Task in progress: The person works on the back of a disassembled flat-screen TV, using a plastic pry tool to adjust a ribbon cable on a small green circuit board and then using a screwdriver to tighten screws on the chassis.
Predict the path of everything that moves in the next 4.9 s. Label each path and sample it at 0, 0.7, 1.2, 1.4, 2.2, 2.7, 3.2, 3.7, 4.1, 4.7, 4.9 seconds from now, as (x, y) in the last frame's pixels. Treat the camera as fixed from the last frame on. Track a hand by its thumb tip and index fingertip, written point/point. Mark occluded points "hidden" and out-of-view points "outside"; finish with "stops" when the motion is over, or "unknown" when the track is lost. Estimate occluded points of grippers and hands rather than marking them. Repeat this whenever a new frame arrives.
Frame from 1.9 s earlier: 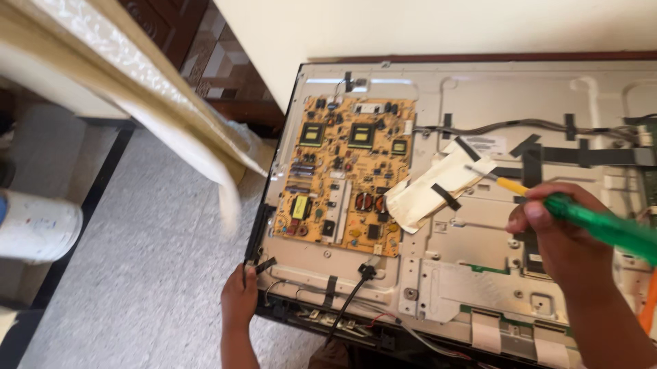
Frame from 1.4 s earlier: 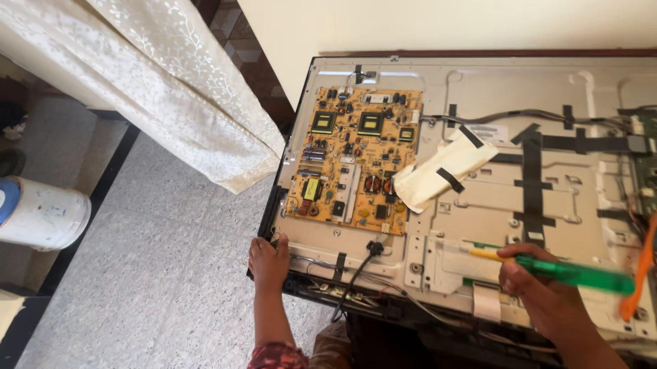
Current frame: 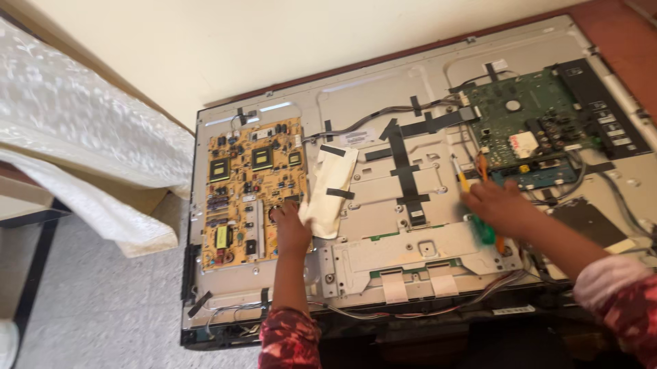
green-handled screwdriver: (472, 205) (466, 199) (467, 201) (468, 199) outside outside outside (598, 234) (647, 238) outside outside
foil shielding sheet with black tape strips: (331, 192) (404, 280) (423, 248) (423, 253) (419, 249) (420, 253) (396, 247) stops
left hand: (311, 218)/(294, 201) (353, 248)/(355, 238) (367, 247)/(360, 238) (367, 243)/(361, 230) (362, 239)/(347, 222) (364, 258)/(348, 244) (338, 298)/(327, 286) (475, 161)/(473, 155) (461, 170)/(459, 163) (452, 177)/(450, 162) (448, 180)/(447, 164)
right hand: (488, 214)/(460, 194) (478, 204)/(454, 189) (482, 208)/(455, 190) (481, 207)/(457, 187) (627, 286)/(636, 287) (640, 271)/(652, 269) (646, 227)/outside (582, 239)/(611, 254) (630, 238)/(652, 251) outside outside

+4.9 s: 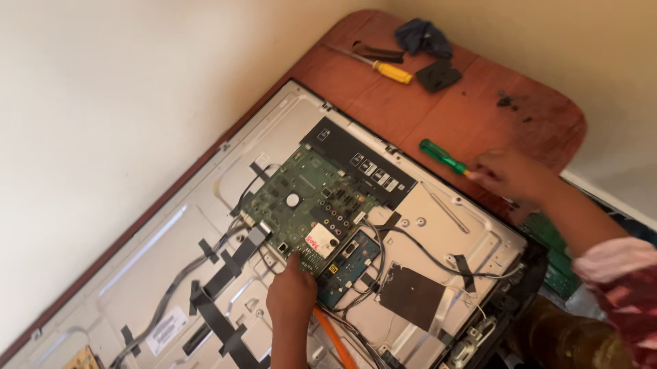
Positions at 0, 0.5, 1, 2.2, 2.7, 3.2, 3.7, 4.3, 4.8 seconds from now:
orange toothbrush: (331, 333) (331, 333) (348, 296) outside outside outside outside outside outside
left hand: (304, 273)/(296, 254) (287, 282)/(263, 259) outside outside outside outside outside outside outside
right hand: (467, 178)/(472, 172) (487, 192)/(490, 176) (365, 287)/(380, 281) (250, 334)/(238, 331) (238, 334)/(212, 345) (219, 325)/(201, 329) (248, 319)/(228, 325) (261, 324)/(232, 333) (264, 330)/(237, 340)

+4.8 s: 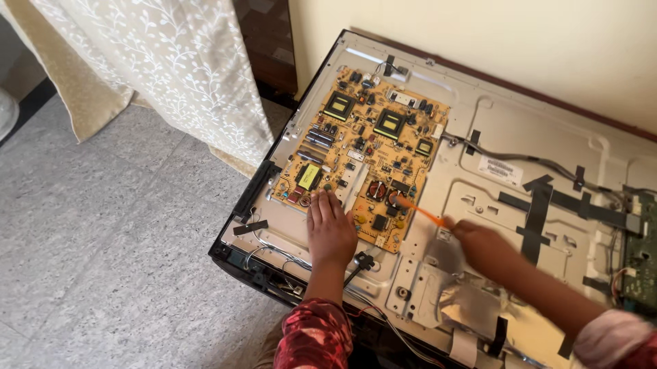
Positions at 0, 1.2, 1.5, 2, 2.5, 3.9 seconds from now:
orange toothbrush: (439, 221) (446, 178) (443, 166) (421, 134) (436, 124) (374, 127)
left hand: (350, 211)/(327, 191) (343, 215)/(321, 195) (342, 215)/(320, 194) (344, 216)/(322, 196) (347, 217)/(325, 197) (340, 140)/(326, 125)
right hand: (462, 238)/(438, 215) (461, 194)/(448, 170) (453, 177)/(444, 162) (431, 153)/(424, 133) (441, 140)/(440, 125) (388, 135)/(377, 123)

